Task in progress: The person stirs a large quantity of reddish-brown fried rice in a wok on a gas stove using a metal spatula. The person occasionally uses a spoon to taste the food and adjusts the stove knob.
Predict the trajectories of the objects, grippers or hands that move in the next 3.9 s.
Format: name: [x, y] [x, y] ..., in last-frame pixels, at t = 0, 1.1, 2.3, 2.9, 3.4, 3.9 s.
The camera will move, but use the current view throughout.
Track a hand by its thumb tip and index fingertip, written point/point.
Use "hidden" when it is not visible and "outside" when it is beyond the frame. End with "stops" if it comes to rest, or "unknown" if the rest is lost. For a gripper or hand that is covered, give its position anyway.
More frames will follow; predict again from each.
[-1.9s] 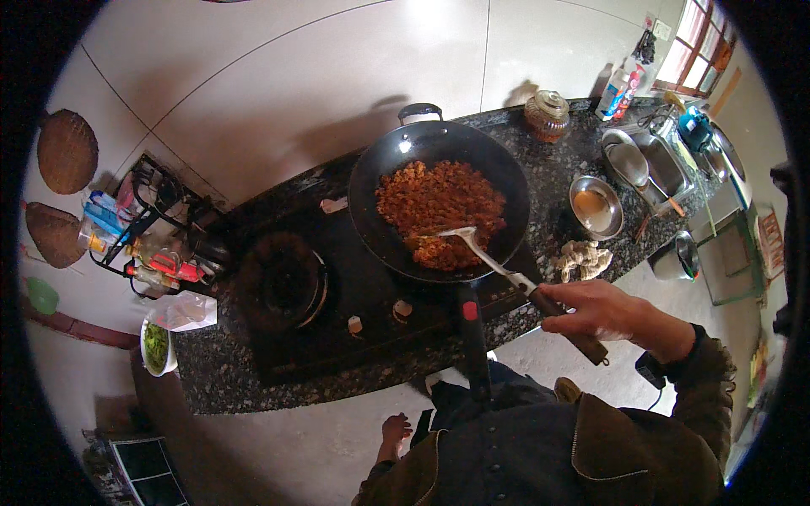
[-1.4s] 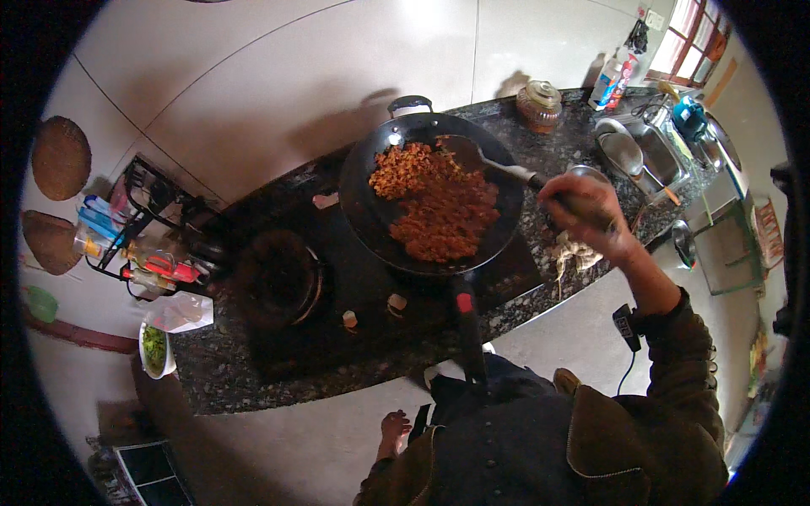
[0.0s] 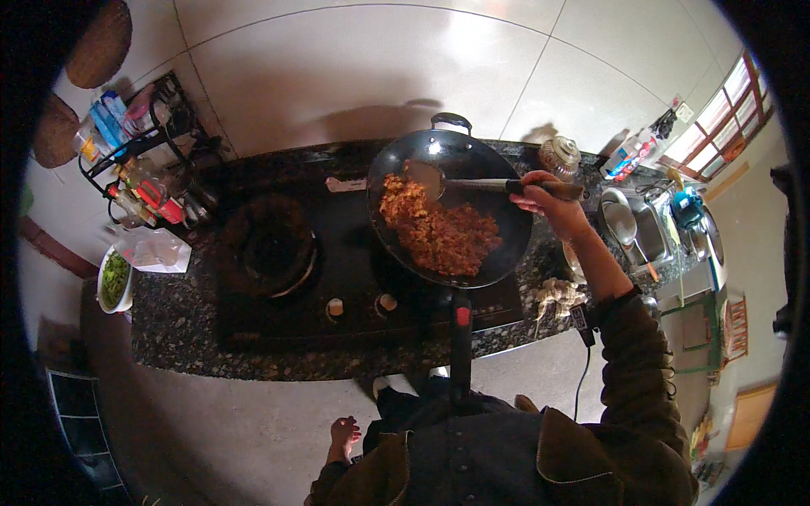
metal spatula with wooden handle: [496, 185] [554, 224] [505, 218] [513, 235] [531, 246] [501, 202]
left hand: [349, 418]/[353, 423] [333, 410]/[338, 414] [311, 409]/[319, 412] [331, 424]/[330, 417] [326, 406]/[332, 410] [329, 407]/[334, 409]
right hand: [531, 189]/[525, 183] [612, 199]/[594, 213] [562, 218]/[540, 223] [537, 235]/[532, 235] [543, 267]/[545, 261] [512, 219]/[508, 210]

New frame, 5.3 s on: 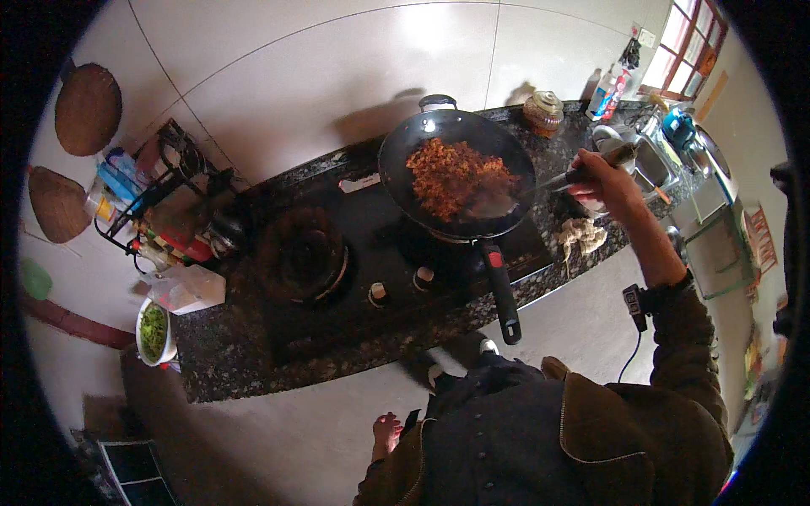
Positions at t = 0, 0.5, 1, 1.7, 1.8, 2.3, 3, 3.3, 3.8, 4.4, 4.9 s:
metal spatula with wooden handle: [554, 185] [508, 180] [498, 148] [509, 213] [522, 221] [541, 172] [548, 170] [553, 144] [555, 147] [548, 145] [492, 155]
left hand: [390, 413]/[394, 416] [396, 417]/[400, 418] [438, 424]/[445, 427] [394, 358]/[395, 361] [412, 320]/[403, 314] [449, 268]/[433, 265] [444, 267]/[433, 263] [444, 283]/[424, 275] [375, 396]/[375, 408] [398, 413]/[393, 415] [401, 422]/[396, 417]
right hand: [587, 153]/[577, 167] [533, 185]/[532, 183] [532, 132]/[529, 132] [541, 239]/[523, 230] [557, 251]/[543, 235] [594, 210]/[584, 203] [594, 196]/[586, 187] [597, 132]/[594, 125] [573, 110]/[570, 116] [565, 149]/[560, 144] [515, 167]/[507, 158]

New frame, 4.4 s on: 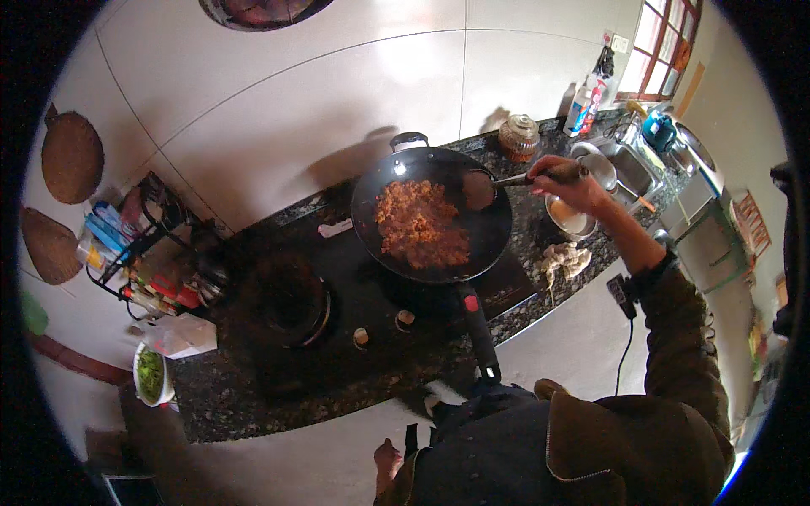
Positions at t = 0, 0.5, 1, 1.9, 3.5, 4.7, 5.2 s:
metal spatula with wooden handle: [519, 180] [460, 198] [524, 206] [465, 232] [480, 228] [470, 288] [454, 271]
left hand: [396, 446]/[391, 448] [400, 454]/[394, 449] [396, 449]/[393, 455] [387, 450]/[387, 454] [389, 447]/[388, 452] [481, 303]/[474, 303] [499, 327]/[475, 319]
right hand: [537, 181]/[532, 177] [484, 209]/[476, 200] [535, 167]/[531, 176] [499, 213]/[494, 218] [491, 232]/[489, 229] [598, 246]/[591, 238] [608, 231]/[616, 234]

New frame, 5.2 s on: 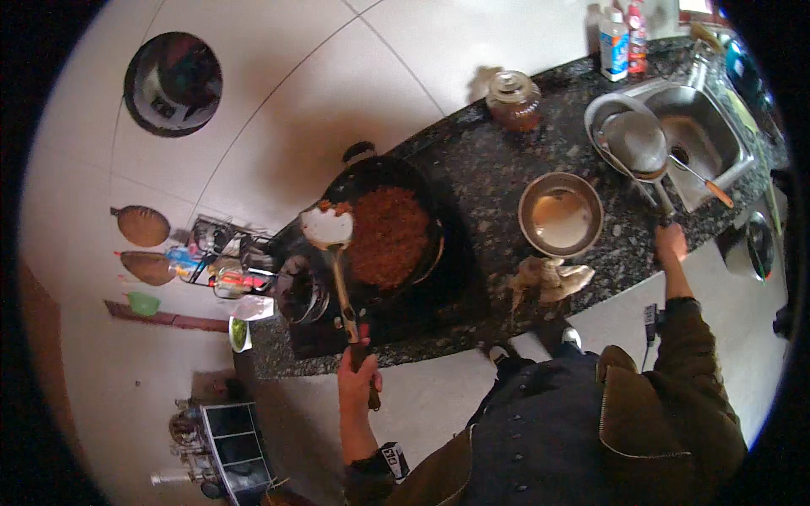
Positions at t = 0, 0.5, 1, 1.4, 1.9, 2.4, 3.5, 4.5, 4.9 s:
metal spatula with wooden handle: [346, 304] [343, 306] [350, 312] [342, 312] [348, 312] [330, 317] [321, 319] [315, 328] [324, 324]
pair of dark wooden chopsticks: [661, 215] [690, 225] [360, 262] [360, 257] [338, 252] [351, 254] [340, 262] [353, 263] [313, 268]
left hand: [373, 359]/[366, 343] [360, 362]/[357, 346] [354, 367]/[352, 353] [349, 365]/[349, 353] [356, 366]/[354, 354] [329, 352]/[344, 347] [313, 357]/[318, 366] [314, 370]/[320, 380] [323, 362]/[327, 372]
right hand: [656, 226]/[670, 231] [681, 241]/[687, 244] [389, 288]/[396, 279] [389, 290]/[395, 291] [368, 281]/[378, 280] [380, 285]/[391, 282] [364, 288]/[373, 289] [382, 288]/[389, 288] [356, 289]/[362, 288]

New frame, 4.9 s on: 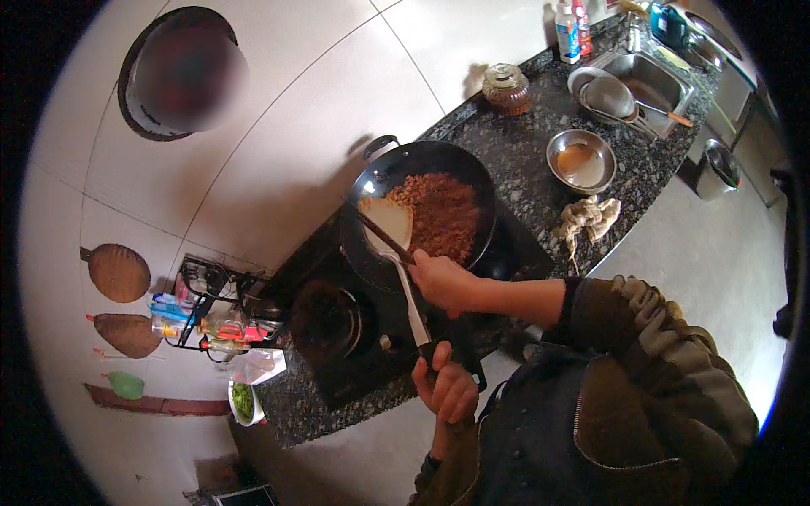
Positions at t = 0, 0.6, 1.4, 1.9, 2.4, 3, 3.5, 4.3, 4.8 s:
metal spatula with wooden handle: [413, 307] [411, 314] [395, 299] [428, 295] [458, 286] [457, 241] [461, 133] [457, 128] [422, 169]
pair of dark wooden chopsticks: [387, 239] [410, 236] [453, 178] [671, 163] [648, 158] stops
left hand: [419, 361]/[434, 367] [415, 361]/[427, 368] [408, 349]/[424, 351] [446, 340]/[468, 330] [481, 332]/[503, 323] [515, 276]/[484, 273] [376, 393]/[387, 387] [484, 411]/[486, 411] [497, 427]/[499, 428]
right hand: [423, 273]/[427, 272] [428, 274]/[435, 270] [495, 218]/[500, 222] [670, 176]/[673, 175] [648, 164]/[659, 166] [503, 273]/[475, 270] [445, 118]/[455, 117] [458, 120]/[455, 121] [428, 164]/[421, 165]

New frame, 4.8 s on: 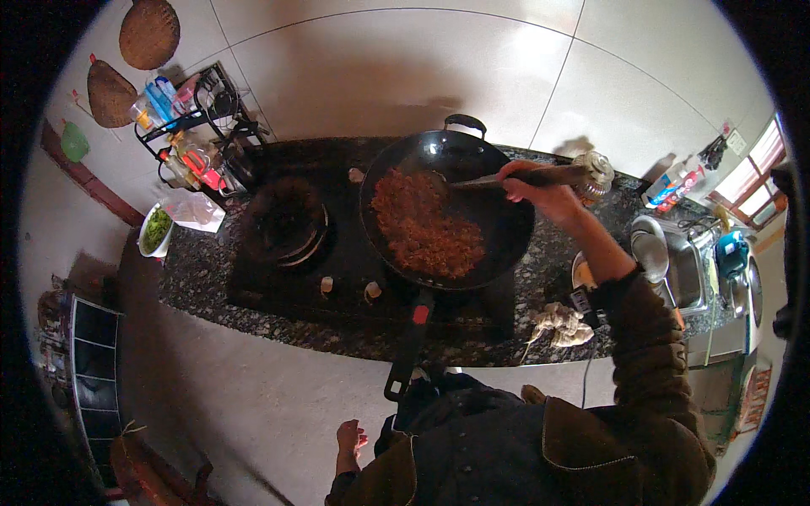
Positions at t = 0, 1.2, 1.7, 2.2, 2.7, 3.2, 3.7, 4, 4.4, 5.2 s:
metal spatula with wooden handle: [500, 181] [529, 258] [494, 219] [526, 262] [455, 222] [495, 245] [452, 250] [469, 311] [476, 264] [493, 254]
left hand: [356, 421]/[357, 422] [317, 382]/[320, 384] [320, 379]/[325, 380] [321, 384]/[323, 385] [317, 392]/[319, 394] [315, 386]/[319, 388] [318, 390]/[320, 391] [319, 389]/[323, 392] [322, 392]/[323, 393] [327, 394]/[328, 393]
right hand: [509, 183]/[501, 177] [578, 236]/[561, 250] [530, 227]/[517, 225] [547, 251]/[544, 253] [460, 246]/[460, 237] [503, 242]/[502, 241] [458, 292]/[445, 267] [477, 363]/[458, 338] [485, 306]/[478, 292] [507, 290]/[501, 280]

